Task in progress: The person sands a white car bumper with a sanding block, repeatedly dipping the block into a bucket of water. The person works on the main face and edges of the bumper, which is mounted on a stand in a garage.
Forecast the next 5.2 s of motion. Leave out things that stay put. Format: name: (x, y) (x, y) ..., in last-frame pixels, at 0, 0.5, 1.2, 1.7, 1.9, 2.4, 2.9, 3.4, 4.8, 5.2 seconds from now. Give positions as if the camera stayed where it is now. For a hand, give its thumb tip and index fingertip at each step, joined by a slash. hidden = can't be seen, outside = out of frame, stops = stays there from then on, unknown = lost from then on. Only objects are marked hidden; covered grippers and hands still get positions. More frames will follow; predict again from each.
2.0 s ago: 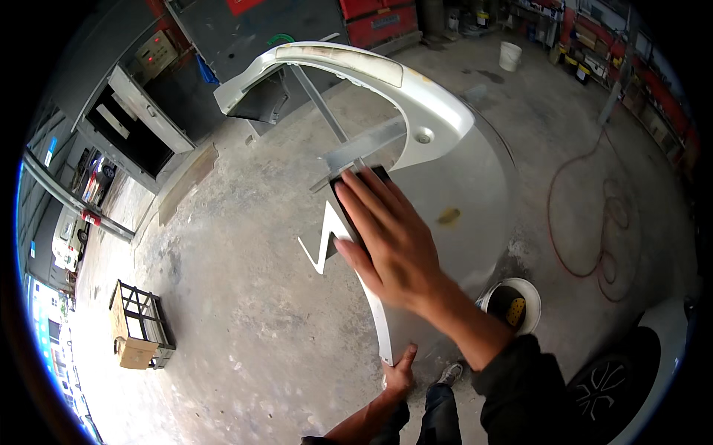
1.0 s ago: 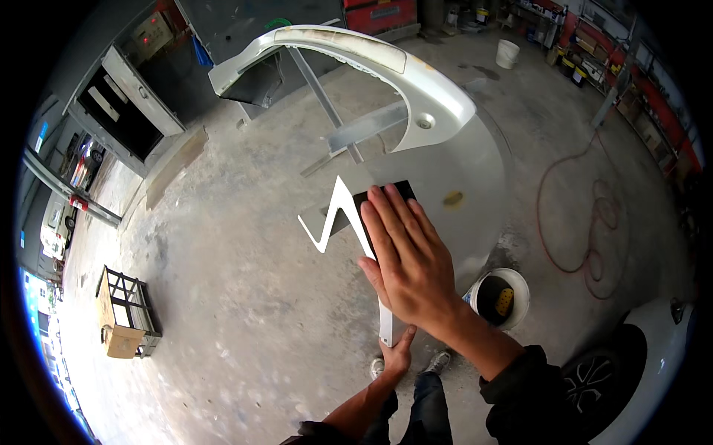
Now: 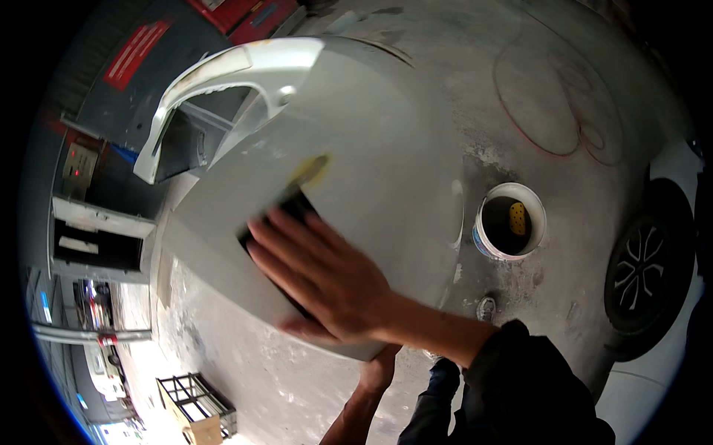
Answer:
black sanding pad: (292, 247) (328, 214) (410, 296) (423, 243) (418, 217) (396, 192) (405, 226) (415, 257) (360, 314) (380, 309)
left hand: (396, 339)/(392, 324) (390, 351)/(382, 332) (385, 351)/(374, 319) (382, 352)/(371, 331) (382, 353)/(374, 333) (383, 356)/(376, 331) (375, 354)/(369, 331) (374, 353)/(368, 326) (358, 355)/(366, 324) (343, 346)/(361, 332)
right hand: (281, 327)/(263, 253) (307, 295)/(308, 210) (375, 323)/(393, 273) (396, 257)/(425, 220) (379, 231)/(416, 191) (359, 232)/(378, 165) (371, 269)/(394, 211) (389, 272)/(421, 235) (366, 339)/(335, 324) (394, 328)/(370, 340)

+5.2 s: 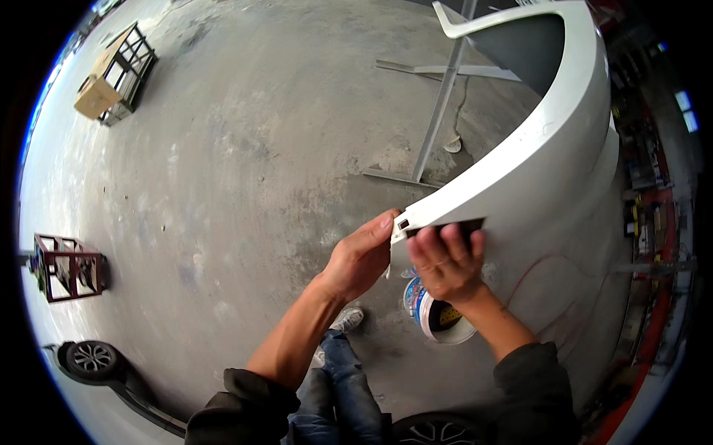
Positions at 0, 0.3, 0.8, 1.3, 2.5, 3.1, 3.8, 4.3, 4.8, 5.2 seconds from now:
black sanding pad: (447, 237) (464, 219) (590, 232) (614, 141) (543, 225) (513, 296) (619, 243) (611, 73) (601, 163) (541, 248)
left hand: (387, 211)/(410, 225) (390, 203)/(417, 217) (404, 210)/(401, 230) (411, 241)/(407, 246) (426, 255)/(413, 258) (444, 247)/(428, 254) (429, 244)/(415, 252) (434, 257)/(420, 263) (436, 253)/(419, 261) (428, 245)/(427, 262)
right hand: (418, 259)/(401, 239) (437, 247)/(427, 217) (606, 236)/(605, 196) (597, 105)/(600, 113) (512, 196)/(531, 221) (501, 268)/(521, 262) (623, 212)/(610, 202) (593, 56)/(620, 82) (577, 130)/(601, 161) (519, 210)/(540, 237)

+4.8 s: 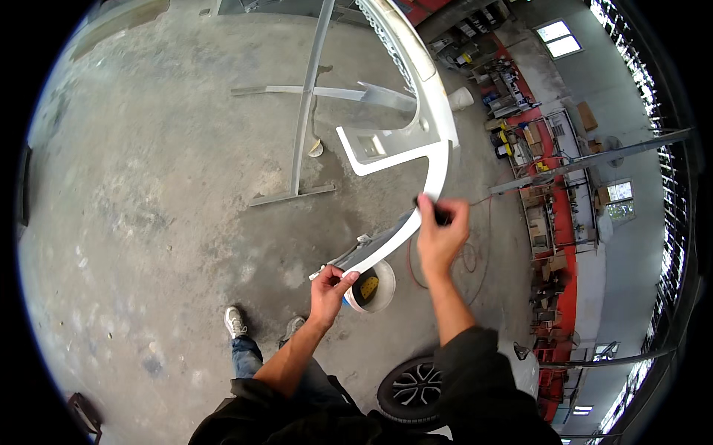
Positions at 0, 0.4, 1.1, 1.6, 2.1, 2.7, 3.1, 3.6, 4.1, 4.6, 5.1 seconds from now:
black sanding pad: (437, 212) (412, 260) (390, 270) (368, 287) (365, 291) (359, 292) (391, 289) (434, 228) (463, 165) (421, 131) (346, 146)
left hand: (355, 274)/(346, 282) (350, 274)/(353, 282) (341, 269)/(351, 279) (320, 264)/(345, 277) (337, 274)/(348, 278) (343, 274)/(348, 278) (340, 269)/(351, 274) (348, 263)/(349, 279) (349, 261)/(346, 277) (415, 227)/(397, 231) (420, 231)/(402, 232)
right hand: (421, 200)/(437, 208) (395, 245)/(410, 254) (372, 261)/(387, 269) (355, 277)/(371, 279) (356, 284)/(364, 284) (352, 284)/(361, 284) (371, 286)/(383, 282) (414, 215)/(428, 226) (436, 164)/(455, 157) (418, 154)/(423, 129) (345, 165)/(351, 141)

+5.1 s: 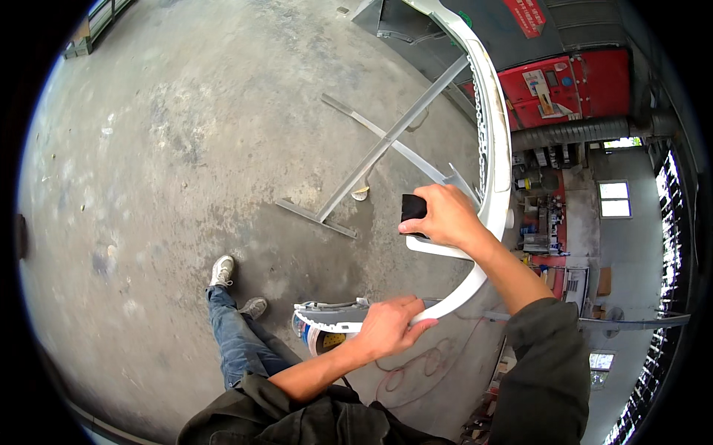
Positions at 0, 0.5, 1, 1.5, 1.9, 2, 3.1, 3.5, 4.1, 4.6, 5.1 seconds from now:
black sanding pad: (416, 214) (419, 213) (449, 183) (422, 210) (480, 252) (503, 253) (412, 225) (436, 174) (437, 193) (425, 208) (427, 207)
right hand: (405, 230)/(421, 213) (405, 224)/(420, 209) (423, 187)/(442, 183) (407, 228)/(424, 211) (469, 268)/(479, 247) (486, 271)/(494, 248) (399, 239)/(421, 223) (420, 184)/(441, 177) (423, 197)/(438, 191) (412, 216)/(429, 205) (411, 215)/(427, 205)

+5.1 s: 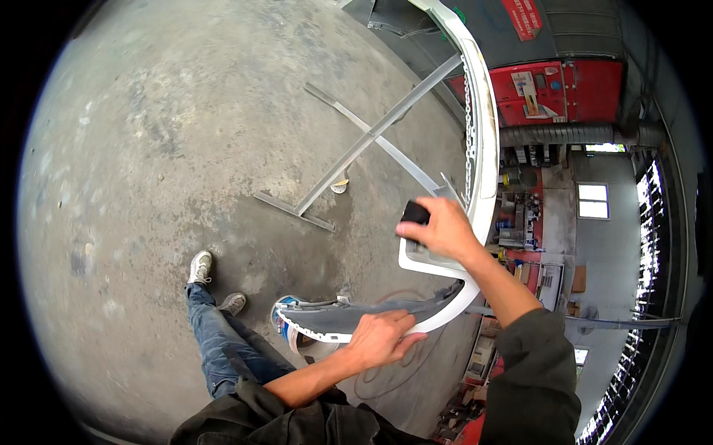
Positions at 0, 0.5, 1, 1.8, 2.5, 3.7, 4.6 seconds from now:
black sanding pad: (417, 219) (419, 209) (417, 249) (479, 302) (411, 342) (448, 285) (443, 284)
left hand: (421, 337)/(404, 331) (424, 337)/(404, 331) (424, 339)/(404, 332) (419, 340)/(399, 334) (393, 338)/(387, 330) (412, 272)/(394, 271) (400, 264)/(371, 250)
right hand: (400, 228)/(415, 216) (402, 218)/(420, 210) (408, 268)/(420, 249) (459, 293)/(479, 300) (407, 336)/(408, 333) (436, 297)/(462, 276) (428, 288)/(458, 274)

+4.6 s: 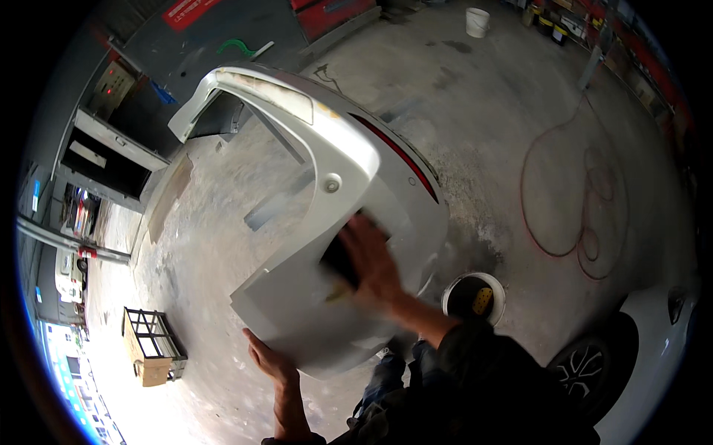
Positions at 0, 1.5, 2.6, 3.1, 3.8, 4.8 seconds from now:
black sanding pad: (353, 251) (268, 333) (367, 231) (369, 223) (396, 256) (350, 216)
left hand: (245, 333)/(261, 322) (248, 325)/(264, 296) (275, 345)/(283, 332) (276, 350)/(284, 343) (275, 353)/(278, 342) (257, 348)/(262, 326)
right hand: (345, 275)/(346, 229) (268, 348)/(248, 316) (352, 257)/(364, 215) (358, 248)/(368, 206) (379, 269)/(390, 233) (335, 252)/(356, 201)

